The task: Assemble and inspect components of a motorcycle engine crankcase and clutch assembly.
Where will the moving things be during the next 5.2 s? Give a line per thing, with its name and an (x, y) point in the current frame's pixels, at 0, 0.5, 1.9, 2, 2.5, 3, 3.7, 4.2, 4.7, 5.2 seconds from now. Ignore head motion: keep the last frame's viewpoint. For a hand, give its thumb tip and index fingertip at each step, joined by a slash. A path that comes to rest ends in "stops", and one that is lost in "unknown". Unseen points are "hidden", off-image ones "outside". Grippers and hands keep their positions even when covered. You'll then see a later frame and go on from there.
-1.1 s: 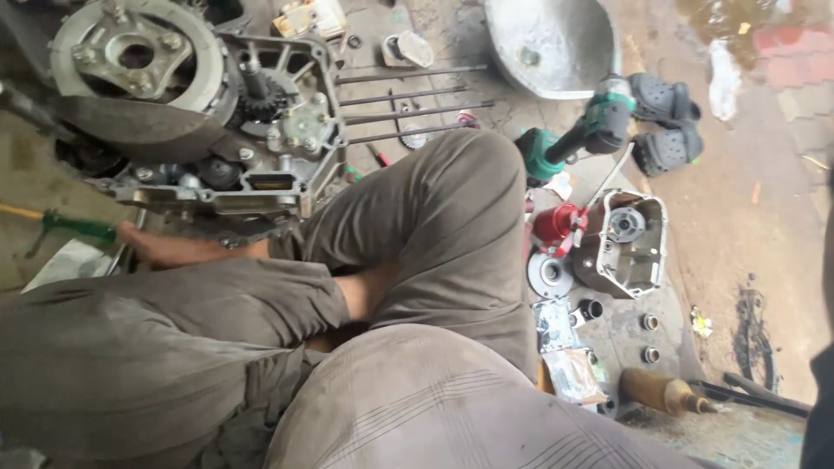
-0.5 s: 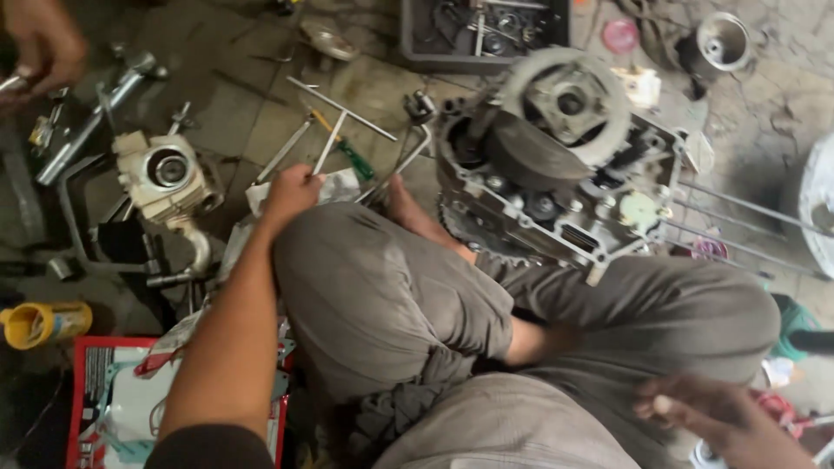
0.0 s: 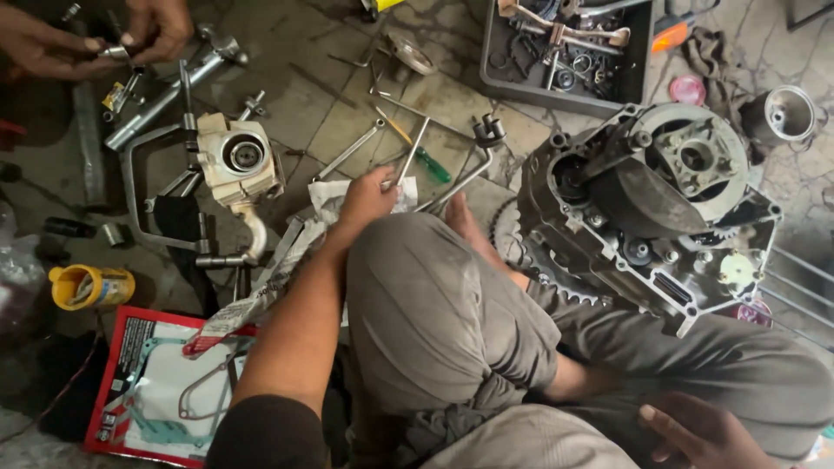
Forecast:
beige cylinder head with intake pipe: (241, 163) (241, 163) (241, 163) (241, 163) (241, 163) (241, 163) (241, 163) (251, 168) (270, 169) (299, 179)
crumpled newspaper sheet: (302, 248) (329, 246) (295, 295) (291, 294) (310, 270) stops
left hand: (398, 189)/(393, 169) (335, 245)/(319, 221) (355, 288)/(354, 281) (356, 285)/(354, 279) (187, 162)/(215, 155) (125, 146)/(193, 132) (297, 180)/(245, 146) (279, 207)/(233, 196) (278, 217)/(247, 208) (298, 224)/(273, 212)
right hand: (645, 412)/(649, 406) (553, 383)/(561, 384) (556, 360)/(568, 364) (555, 360)/(567, 364) (543, 365)/(555, 370) (540, 367)/(556, 372) (543, 367)/(559, 373) (545, 365)/(557, 369) (549, 364)/(563, 368) (548, 366)/(553, 362)

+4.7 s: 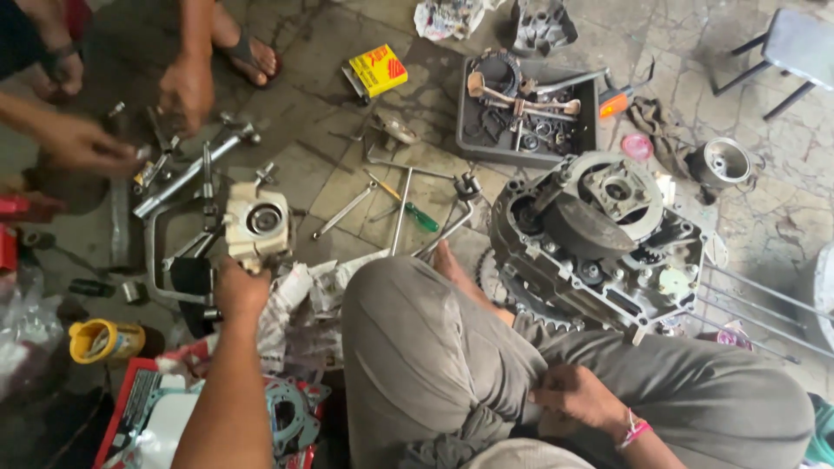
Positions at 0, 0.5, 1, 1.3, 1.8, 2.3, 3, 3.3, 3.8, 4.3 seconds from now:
beige cylinder head with intake pipe: (259, 224) (286, 231) (264, 245) (261, 229) stops
crumpled newspaper sheet: (302, 297) (302, 297) (302, 297) (294, 338) (301, 334) (310, 324) (310, 322) (316, 321) (351, 283) (338, 253)
left hand: (266, 269)/(237, 262) (286, 274)/(262, 264) (324, 312)/(277, 293) (357, 344)/(330, 324) (226, 320)/(205, 324) (243, 361)/(236, 361) (279, 361)/(270, 358) (290, 330)/(265, 323) (348, 308)/(345, 291) (298, 240)/(291, 215)
right hand: (532, 397)/(547, 400) (533, 400)/(537, 395) (547, 384)/(552, 383) (550, 375)/(555, 374) (550, 367)/(558, 367) (564, 364)/(560, 355) (552, 358)/(562, 354) (572, 347)/(582, 331) (583, 360)/(590, 339) (574, 370)/(581, 346)

